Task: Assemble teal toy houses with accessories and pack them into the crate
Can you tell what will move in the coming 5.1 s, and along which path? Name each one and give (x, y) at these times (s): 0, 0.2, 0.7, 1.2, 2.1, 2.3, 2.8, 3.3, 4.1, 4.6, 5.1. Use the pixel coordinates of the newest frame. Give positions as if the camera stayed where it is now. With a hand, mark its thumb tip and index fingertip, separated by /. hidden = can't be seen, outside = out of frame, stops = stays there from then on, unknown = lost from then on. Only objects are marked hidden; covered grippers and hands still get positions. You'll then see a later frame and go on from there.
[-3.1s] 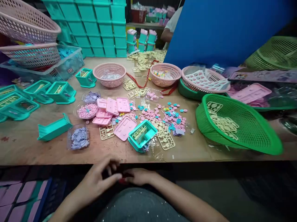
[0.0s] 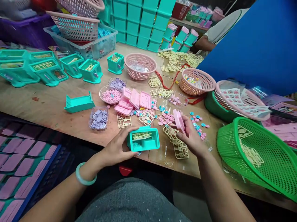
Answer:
teal toy house: (143, 140) (143, 137) (142, 131) (140, 129) (137, 145) (137, 147) (148, 155) outside outside hidden hidden
pink roof lid: hidden (178, 121) (172, 126) (160, 128) (141, 134) (140, 132) (146, 137) outside outside hidden hidden
teal toy house: (91, 71) (91, 71) (91, 71) (91, 71) (91, 71) (91, 71) (91, 71) (91, 71) (91, 71) (84, 63) (137, 125)
left hand: (138, 154)/(141, 129) (137, 150)/(141, 131) (141, 143)/(138, 129) (134, 137)/(135, 130) (133, 137)/(137, 121) (131, 130)/(136, 117) (140, 177)/(134, 126) outside/(16, 126) outside (87, 62)/(72, 54) (137, 117)/(131, 109)

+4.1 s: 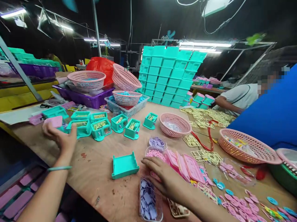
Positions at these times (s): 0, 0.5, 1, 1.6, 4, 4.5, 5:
teal toy house: (57, 128) hidden hidden hidden (77, 128) hidden hidden
pink roof lid: (53, 122) hidden hidden hidden (74, 121) hidden hidden
teal toy house: (132, 129) (133, 122) outside outside hidden (260, 220) (260, 220)
teal toy house: (119, 123) (119, 123) (119, 123) (119, 123) (119, 123) (131, 147) (156, 197)
left hand: (78, 123)/(53, 120) (138, 122)/(127, 116) (231, 221)/(196, 187) outside/(226, 210) (148, 142)/(146, 132) unknown
right hand: (148, 175)/(138, 162) outside outside outside unknown

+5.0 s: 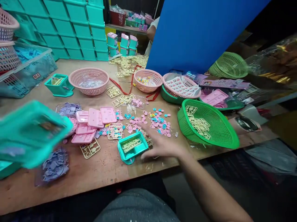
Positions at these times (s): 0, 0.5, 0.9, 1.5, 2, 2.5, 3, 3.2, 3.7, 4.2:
teal toy house: (63, 164) (116, 188) (132, 159) (132, 165) (130, 172) (130, 172) (130, 168) (132, 168) (133, 166) (133, 163)
small purple toy door: (163, 137) (163, 138) (163, 139) (145, 160) (138, 163) (139, 167) (137, 180) (139, 182) stops
right hand: (140, 152)/(135, 123) (166, 141)/(158, 136) (167, 134)/(162, 138) (148, 169)/(149, 159) (136, 177)/(138, 168) (136, 177)/(137, 171) (138, 187)/(140, 167) (138, 184)/(134, 168) (141, 182)/(135, 170) (144, 187)/(138, 188)

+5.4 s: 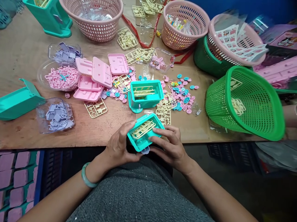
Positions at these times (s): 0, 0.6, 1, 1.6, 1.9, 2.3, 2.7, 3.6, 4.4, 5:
teal toy house: (145, 133) (143, 131) (137, 128) (133, 130) (136, 128) (137, 127) (136, 126) (146, 129) (146, 131) (113, 124)
pink roof lid: (102, 72) (102, 72) (102, 72) (102, 72) (102, 72) (102, 72) (102, 72) (102, 72) (102, 72) (95, 72)
small purple toy door: (146, 150) (144, 149) (134, 142) (130, 139) (133, 135) (135, 131) (133, 128) (154, 139) (154, 145) hidden
small blue toy knob: hidden hidden hidden hidden hidden hidden (182, 120) (162, 142) (158, 145) hidden
left hand: (143, 152)/(135, 124) (142, 151)/(133, 121) (135, 145)/(125, 111) (129, 133)/(126, 119) (134, 126)/(130, 116) (134, 124)/(131, 119) (130, 122)/(129, 120) (152, 134)/(141, 120) (148, 141)/(138, 121) (84, 121)/(79, 99)
right hand: (151, 146)/(149, 138) (148, 147)/(147, 139) (148, 139)/(148, 122) (138, 140)/(153, 112) (193, 111)/(187, 109) (180, 102)/(177, 102) (185, 125)/(179, 122) (165, 145)/(164, 149) (161, 151)/(156, 154) (105, 94)/(89, 57)

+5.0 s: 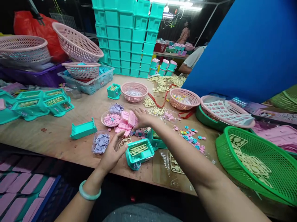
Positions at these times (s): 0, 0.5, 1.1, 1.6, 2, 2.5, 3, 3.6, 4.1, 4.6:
teal toy house: (140, 153) (140, 153) (140, 153) (137, 163) (138, 163) (128, 175) (39, 184) outside outside outside
pink roof lid: (132, 118) (128, 120) (136, 135) (137, 153) (137, 154) (127, 159) (19, 176) outside outside outside
teal toy house: (30, 109) (30, 109) (30, 109) (30, 109) (30, 109) (30, 109) (30, 109) (30, 109) (30, 109) (65, 120)
teal toy house: (58, 105) (58, 105) (58, 105) (58, 105) (58, 105) (58, 105) (58, 105) (58, 105) (66, 113) (88, 114)
teal toy house: (30, 96) (30, 96) (30, 96) (30, 96) (30, 96) (30, 96) (30, 96) (30, 96) (30, 96) (56, 109)
teal toy house: (54, 94) (54, 94) (54, 94) (54, 94) (54, 94) (54, 94) (54, 94) (54, 94) (58, 100) (77, 101)
left hand: (128, 146)/(126, 133) (125, 116)/(123, 115) (136, 128)/(131, 121) (127, 155)/(129, 141) (131, 156)/(130, 141) (115, 161)/(122, 149) (21, 189)/(22, 162) (4, 129)/outside (7, 124)/outside (25, 122)/(10, 115)
right hand: (135, 132)/(131, 111) (132, 129)/(129, 110) (142, 152)/(136, 136) (145, 164)/(131, 142) (145, 165)/(132, 142) (135, 175)/(123, 146) (47, 192)/(46, 147) (49, 122)/(41, 114) (35, 108)/(31, 104) (66, 114)/(60, 112)

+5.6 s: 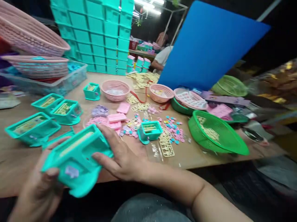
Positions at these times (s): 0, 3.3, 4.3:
teal toy house: (79, 160) (150, 138) (148, 147)

